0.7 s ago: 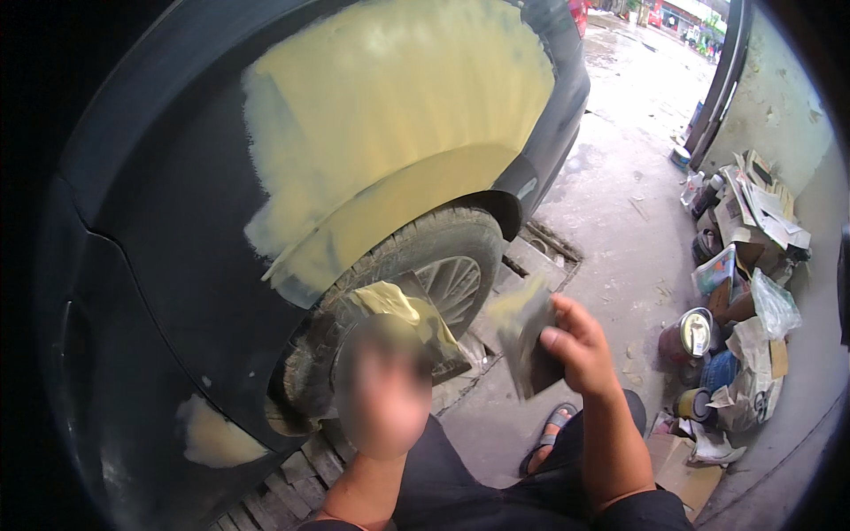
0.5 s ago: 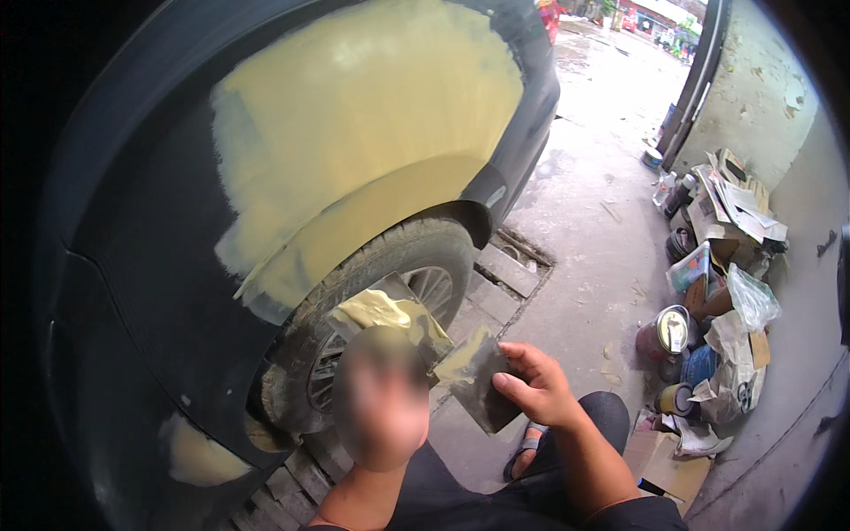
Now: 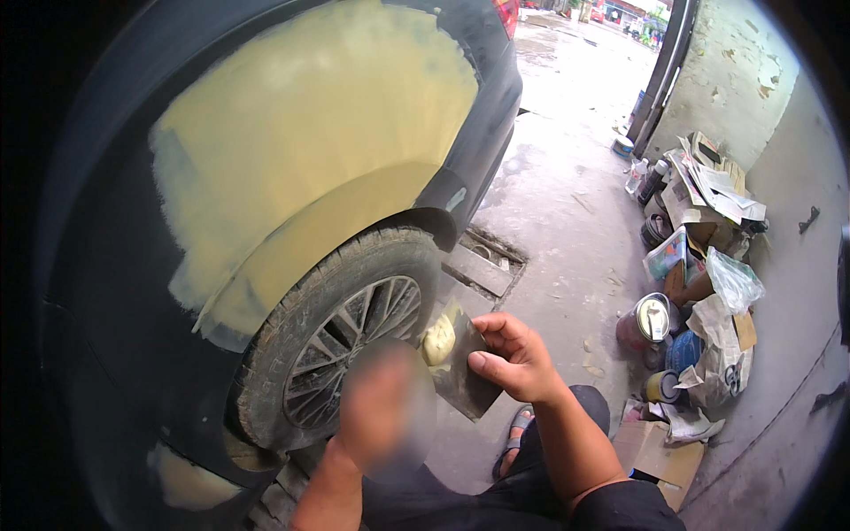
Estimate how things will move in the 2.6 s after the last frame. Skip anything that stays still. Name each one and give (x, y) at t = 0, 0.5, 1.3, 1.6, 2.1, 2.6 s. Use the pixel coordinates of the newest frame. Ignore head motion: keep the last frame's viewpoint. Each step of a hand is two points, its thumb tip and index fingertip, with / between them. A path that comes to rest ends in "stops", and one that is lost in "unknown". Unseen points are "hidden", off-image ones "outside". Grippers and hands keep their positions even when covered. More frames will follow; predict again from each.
metal putty spreader: (462, 361) (455, 345) (458, 305) (475, 255) (456, 231) (456, 214)
metal plate loaded with yellow filler: (402, 422) (397, 383) (416, 307) (387, 325) (415, 332) (397, 378)
left hand: (410, 391)/(411, 366) (393, 370)/(397, 355) (402, 341)/(394, 318) (376, 347)/(363, 317) (409, 346)/(396, 316) (394, 391)/(379, 362)
right hand: (473, 360)/(468, 321) (492, 373)/(452, 361) (467, 342)/(460, 312) (485, 283)/(480, 257) (457, 252)/(457, 224) (448, 235)/(457, 202)

